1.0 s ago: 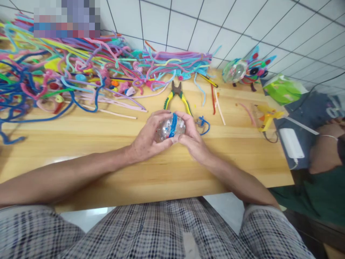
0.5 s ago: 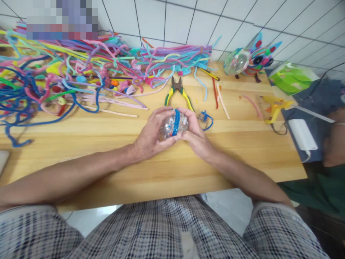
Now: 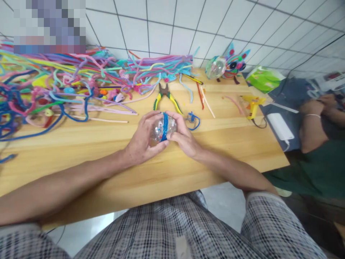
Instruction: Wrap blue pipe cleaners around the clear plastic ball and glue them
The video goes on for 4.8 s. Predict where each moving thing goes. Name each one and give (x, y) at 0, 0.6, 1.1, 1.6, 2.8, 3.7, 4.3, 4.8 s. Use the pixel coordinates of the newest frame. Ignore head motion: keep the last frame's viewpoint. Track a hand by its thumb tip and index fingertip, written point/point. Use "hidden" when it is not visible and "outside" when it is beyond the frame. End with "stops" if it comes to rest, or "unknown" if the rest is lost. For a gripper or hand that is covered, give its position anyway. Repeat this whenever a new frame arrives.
yellow hot glue gun: (254, 102) (254, 102) (256, 102) (271, 91) (198, 124) stops
left hand: (168, 140)/(165, 116) (164, 138)/(163, 116) (164, 135)/(162, 113) (165, 135)/(162, 112) (164, 133)/(161, 109) stops
right hand: (166, 136)/(165, 113) (209, 101)/(208, 109) (249, 112)/(261, 110) (257, 94)/(261, 95) (190, 133)/(186, 133) (191, 133)/(190, 135) (190, 133)/(192, 135) (191, 133)/(194, 136)

